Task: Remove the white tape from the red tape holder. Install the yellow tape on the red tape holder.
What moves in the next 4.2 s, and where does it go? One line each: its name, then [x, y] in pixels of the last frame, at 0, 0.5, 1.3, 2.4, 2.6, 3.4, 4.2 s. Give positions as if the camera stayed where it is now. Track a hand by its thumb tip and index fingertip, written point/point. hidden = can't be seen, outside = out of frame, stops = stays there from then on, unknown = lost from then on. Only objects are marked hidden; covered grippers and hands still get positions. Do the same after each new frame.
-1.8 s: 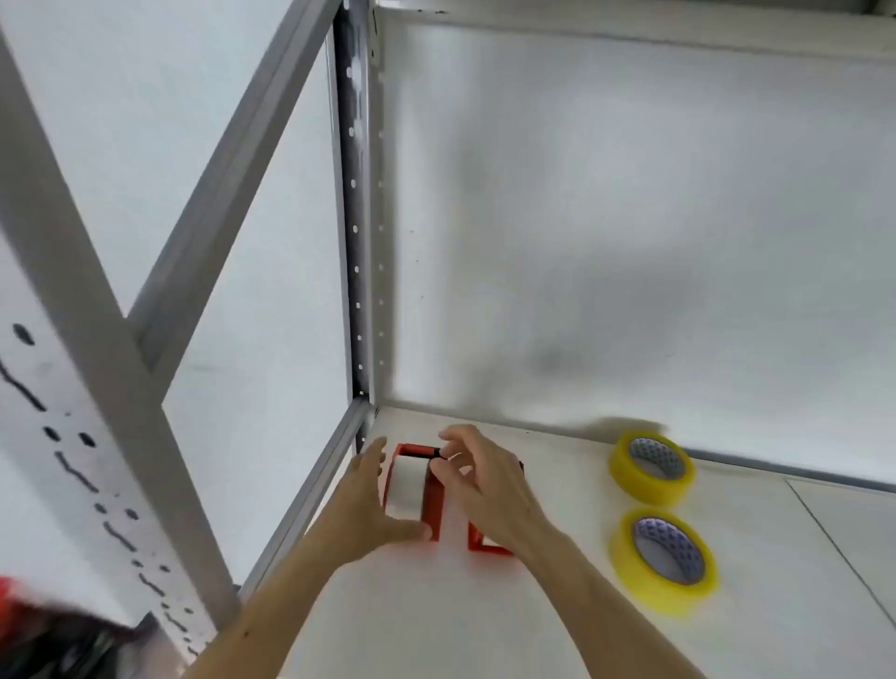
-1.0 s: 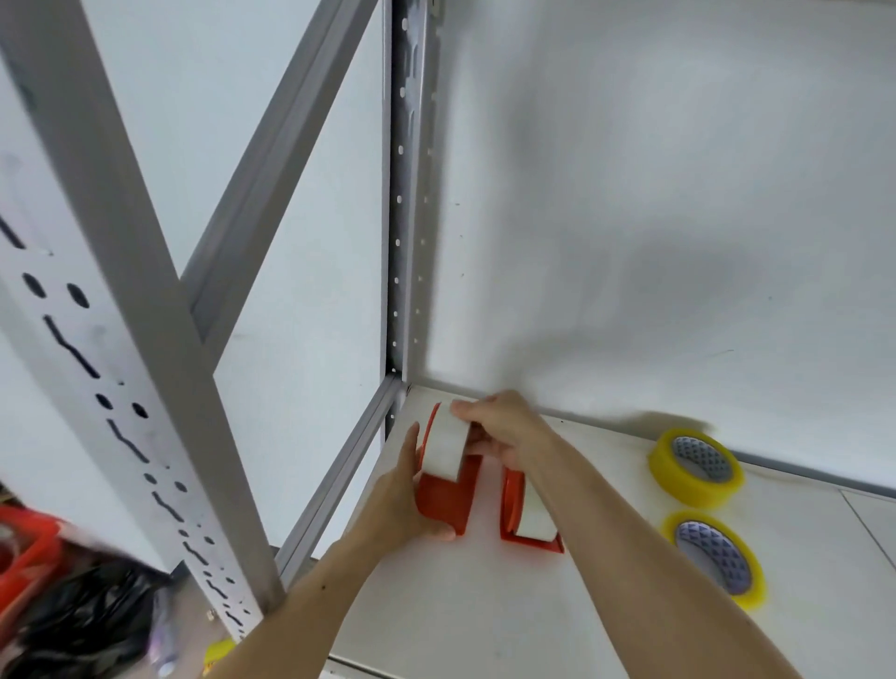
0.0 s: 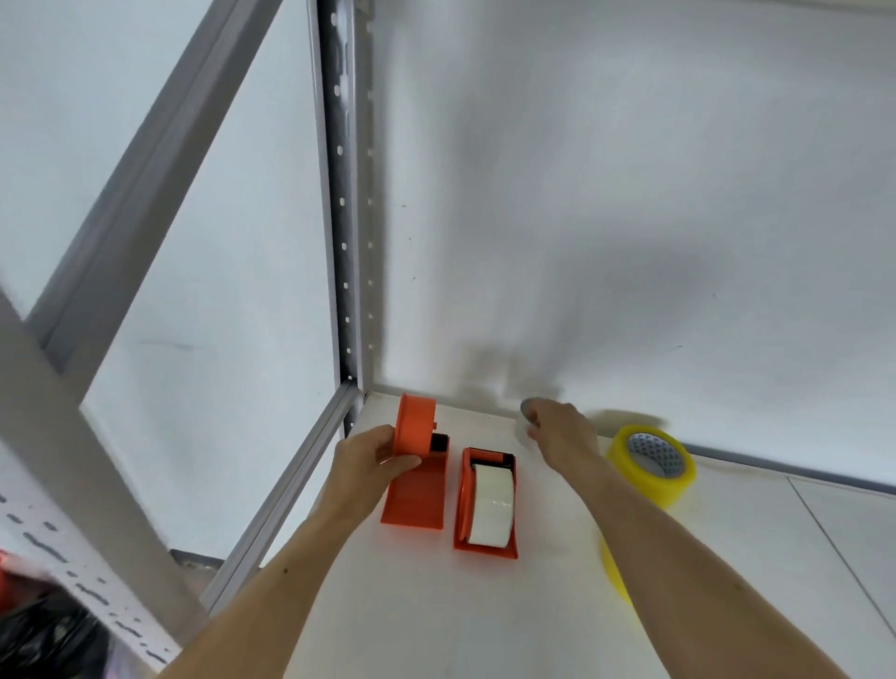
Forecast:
red tape dispenser: [416, 469] [418, 470] [399, 489] [392, 515] [390, 516] [382, 498] [370, 509]
white tape roll: [529, 420] [550, 452] stops
yellow tape roll: [615, 567] [615, 567] [450, 442] [383, 461] [384, 460] [419, 420] [374, 449]
left hand: [414, 460]/[405, 461] [412, 431]/[385, 465] [388, 436]/[385, 459] [382, 437]/[392, 455] [384, 439]/[391, 456] [350, 427]/[369, 450] [399, 467]/[371, 436]
right hand: [540, 424]/[533, 429] [590, 484]/[630, 499] [463, 398]/[470, 408] [404, 397]/[418, 412] [402, 402]/[414, 426] [469, 434]/[447, 404] [411, 414]/[401, 426]

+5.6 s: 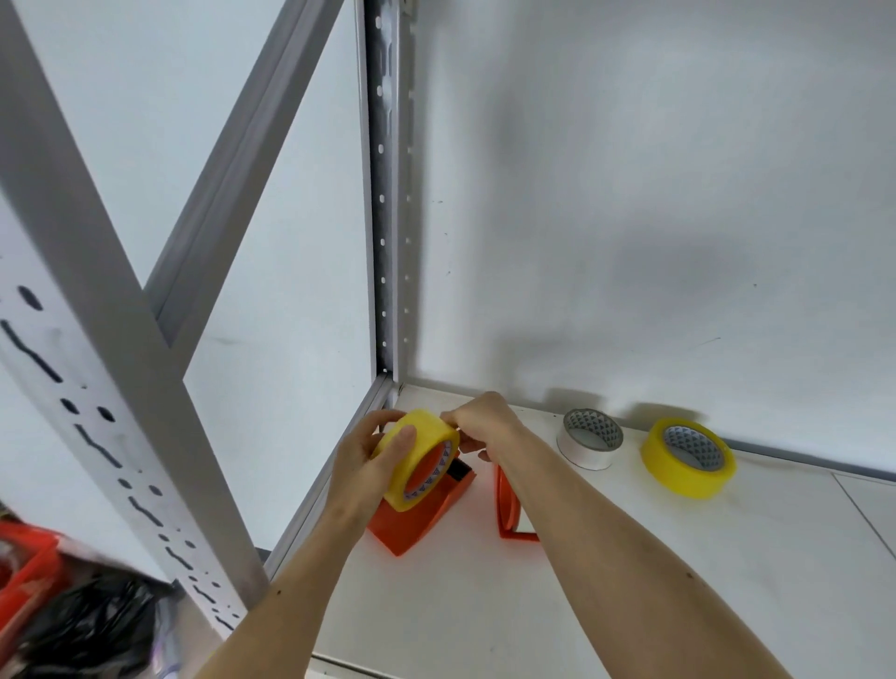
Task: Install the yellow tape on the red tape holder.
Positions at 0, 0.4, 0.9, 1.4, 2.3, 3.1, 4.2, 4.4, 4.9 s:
red tape dispenser: [420, 507] [443, 503] [436, 501] [420, 456] [464, 458] [471, 335] [454, 408] [455, 409] [488, 415]
yellow tape roll: [419, 459] [417, 486] [404, 496] [408, 481] [430, 497] [481, 385] [496, 420] [495, 420] [534, 419]
left hand: [416, 424]/[413, 422] [409, 436]/[414, 433] [409, 446]/[400, 461] [409, 459]/[411, 469] [432, 456]/[423, 469] [416, 383]/[464, 405] [491, 516]/[434, 451] [489, 518]/[431, 446] [489, 517]/[423, 454]
right hand: [446, 425]/[454, 433] [433, 417]/[450, 445] [427, 434]/[440, 438] [460, 436]/[458, 448] [523, 391]/[518, 378] [478, 359]/[474, 314] [436, 415]/[438, 390] [439, 421]/[441, 397] [482, 425]/[482, 408]

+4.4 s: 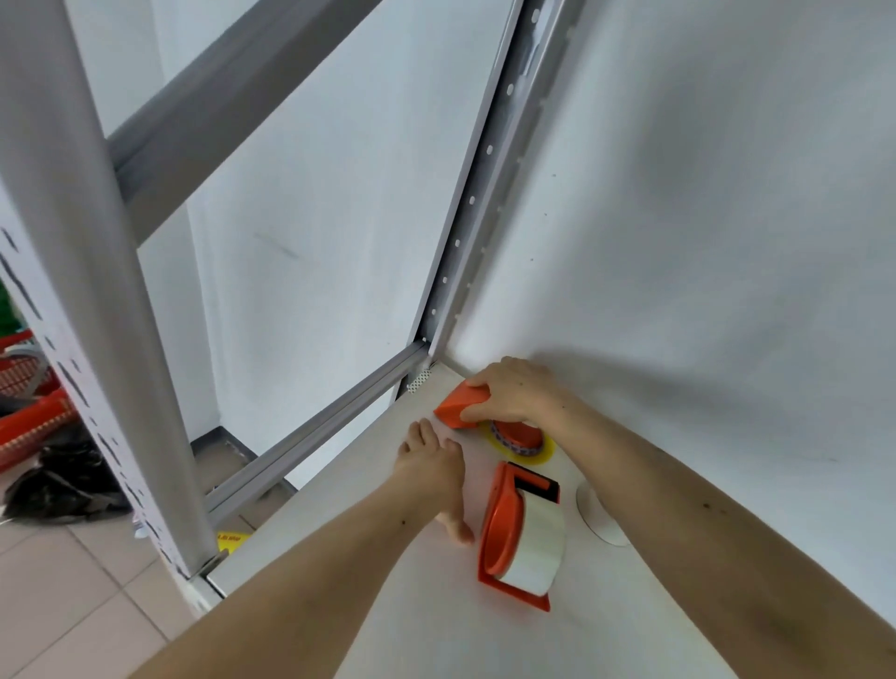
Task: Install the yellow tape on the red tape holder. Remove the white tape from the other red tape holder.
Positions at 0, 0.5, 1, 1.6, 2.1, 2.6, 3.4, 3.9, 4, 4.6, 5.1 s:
red tape dispenser: [479, 409] [513, 430] [547, 448] [580, 443] stops
red tape dispenser: [503, 532] [503, 532] [503, 532] [510, 540] [500, 582] [516, 598] [572, 595] [573, 590] [575, 590] [528, 582] [496, 605]
white tape roll: [535, 545] [535, 545] [535, 545] [547, 571] [539, 561] [557, 531] outside stops
yellow tape roll: [518, 438] [561, 457] [596, 486] [623, 484] stops
yellow tape roll: [744, 603] [744, 603] [744, 603] [744, 603] [744, 603] [744, 603] [760, 597] [754, 569] [761, 560] [604, 515] [532, 501]
left hand: [468, 541]/[439, 437] [469, 540]/[428, 442] [469, 541]/[429, 447] [501, 490]/[499, 531] [512, 615]/[501, 498] [544, 564]/[544, 501] [583, 484]/[579, 522] [576, 475]/[583, 509] [577, 473]/[590, 505] [536, 459]/[543, 497] [549, 469]/[540, 488]
right hand: [457, 414]/[470, 391] [501, 439]/[509, 420] [532, 461]/[535, 428] [549, 518]/[567, 526] [553, 521]/[539, 520] [584, 484]/[565, 496] [720, 594]/[730, 618] [755, 582]/[745, 576] [771, 572]/[756, 566] [620, 500]/[610, 488] [556, 483]/[529, 467]

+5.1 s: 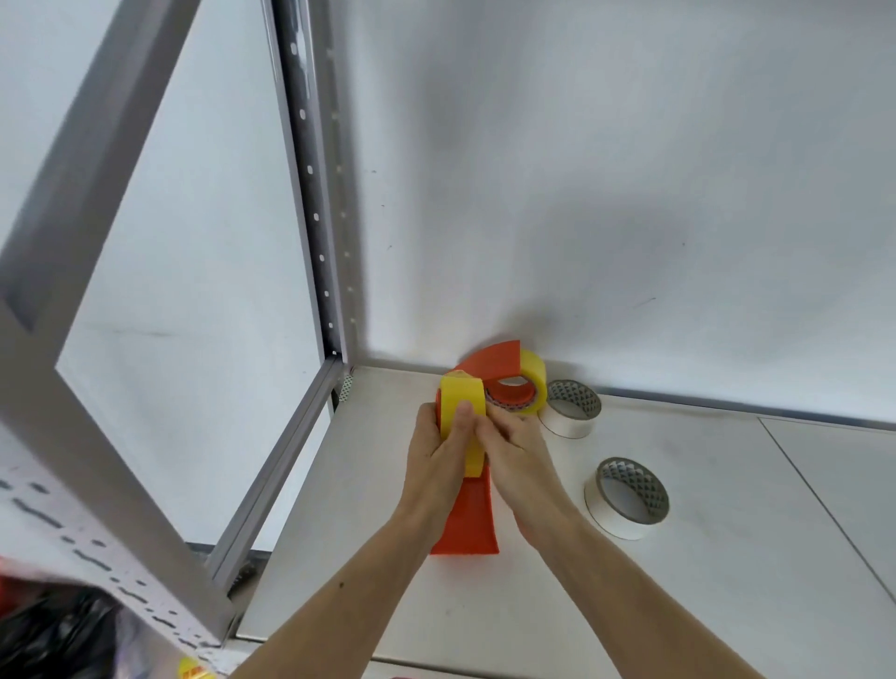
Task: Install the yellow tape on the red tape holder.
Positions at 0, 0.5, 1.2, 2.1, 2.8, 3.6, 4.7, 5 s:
red tape dispenser: [468, 504] [447, 510] [453, 516] [453, 510] [459, 502] [465, 465] [434, 418] [401, 432]
yellow tape roll: [462, 423] [447, 447] [430, 483] [432, 482] [424, 492] [419, 479] [476, 441] [442, 443]
left hand: [466, 396]/[469, 415] [459, 419]/[443, 443] [442, 447]/[425, 437] [439, 435]/[412, 422] [435, 432]/[421, 462] [397, 418]/[401, 449] [443, 518]/[380, 451] [439, 540]/[356, 465]
right hand: [477, 404]/[455, 404] [468, 379]/[478, 418] [459, 430]/[475, 465] [486, 457]/[498, 488] [509, 446]/[518, 474] [521, 424]/[521, 431] [416, 444]/[401, 397] [377, 435]/[376, 418]

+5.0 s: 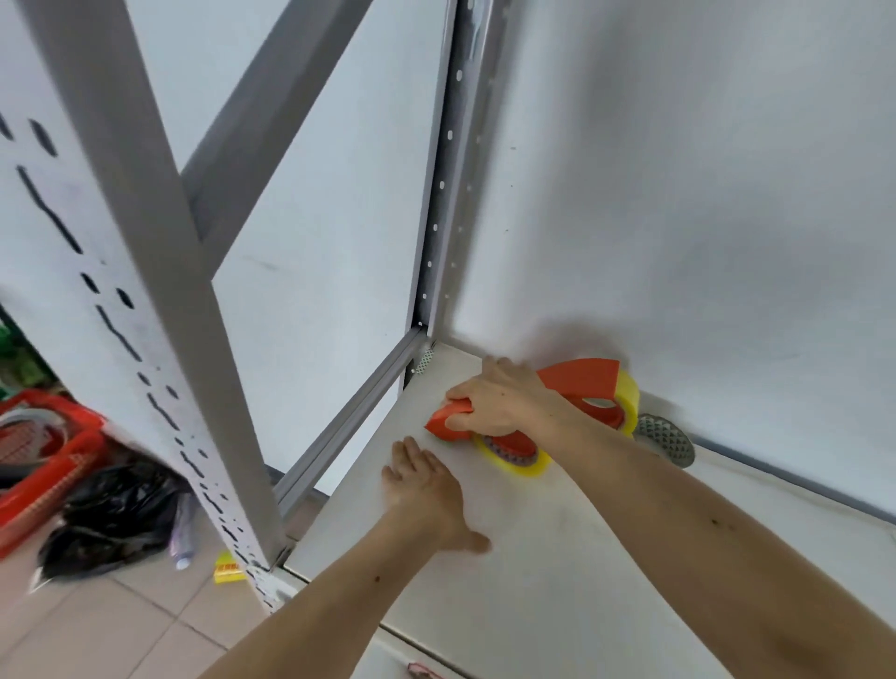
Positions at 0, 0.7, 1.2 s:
red tape dispenser: [472, 421] [465, 425] [524, 445]
yellow tape roll: [514, 447] [511, 441] [571, 463]
right hand: [449, 419]/[450, 401] [439, 416]/[458, 406] [491, 449]/[512, 431]

